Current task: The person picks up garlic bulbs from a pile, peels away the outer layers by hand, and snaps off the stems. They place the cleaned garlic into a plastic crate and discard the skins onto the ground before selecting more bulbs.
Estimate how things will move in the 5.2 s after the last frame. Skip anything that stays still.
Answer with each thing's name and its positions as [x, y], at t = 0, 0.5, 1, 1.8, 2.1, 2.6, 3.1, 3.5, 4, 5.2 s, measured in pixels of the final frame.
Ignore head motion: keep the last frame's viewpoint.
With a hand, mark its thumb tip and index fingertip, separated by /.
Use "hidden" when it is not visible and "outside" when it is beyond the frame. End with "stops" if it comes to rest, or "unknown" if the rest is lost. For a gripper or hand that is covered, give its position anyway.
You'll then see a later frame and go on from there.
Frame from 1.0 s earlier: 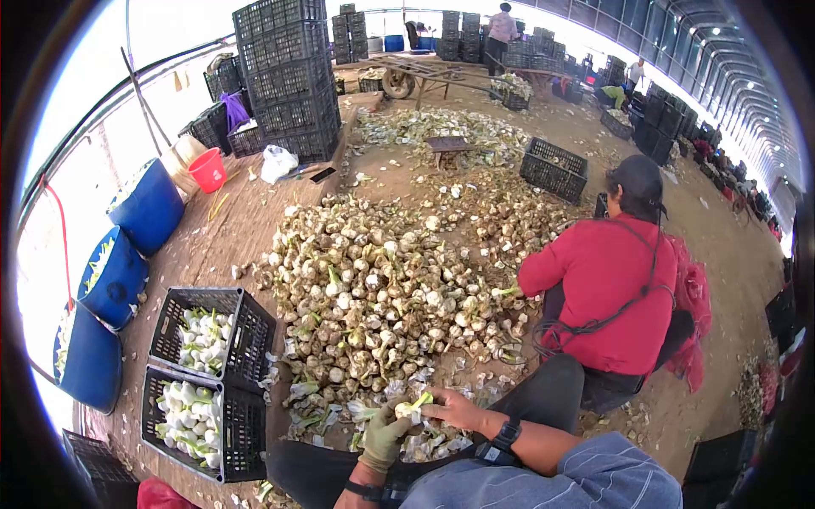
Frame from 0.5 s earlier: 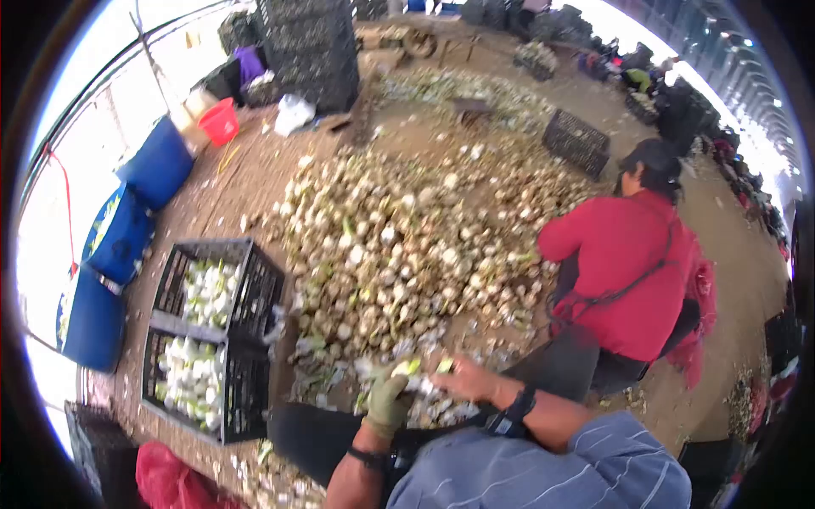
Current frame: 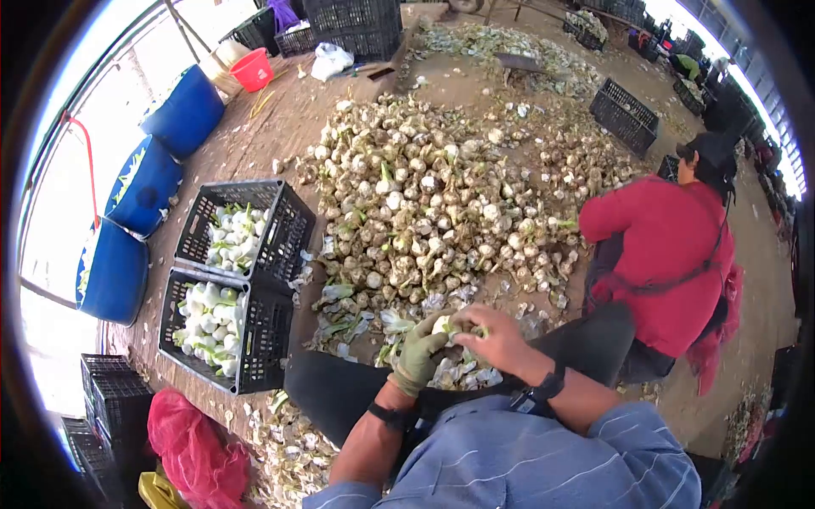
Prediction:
left hand: [445, 337]/[454, 312] [460, 347]/[462, 326] [463, 327]/[462, 315] [446, 339]/[448, 320] [451, 340]/[451, 324] [449, 337]/[448, 322] [449, 346]/[453, 327] [453, 349]/[453, 324] [460, 346]/[456, 313] [435, 321]/[430, 307]
right hand: [460, 338]/[457, 324] [469, 336]/[467, 331] [477, 325]/[479, 317] [468, 339]/[466, 316] [473, 340]/[467, 329] [467, 338]/[470, 329] [480, 325]/[480, 317] [468, 342]/[468, 332] [473, 324]/[476, 320] [441, 336]/[436, 312]

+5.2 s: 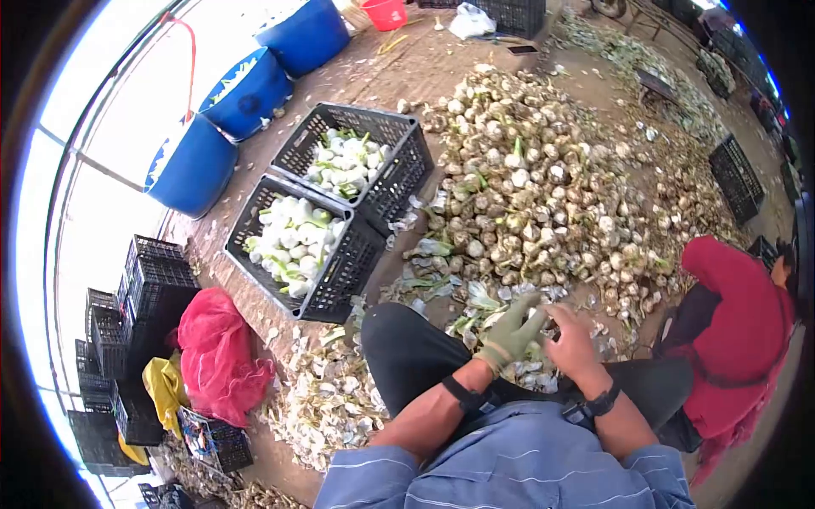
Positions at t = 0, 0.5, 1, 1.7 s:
white garlic bulb with green stem: [539, 314] [407, 172] hidden hidden
left hand: [541, 314]/[538, 297] [479, 291]/[483, 287] [509, 282]/[510, 278] [561, 297]/[548, 274]
right hand: [543, 330]/[547, 305] [481, 228]/[474, 223] [557, 259]/[560, 246] [551, 294]/[544, 296]

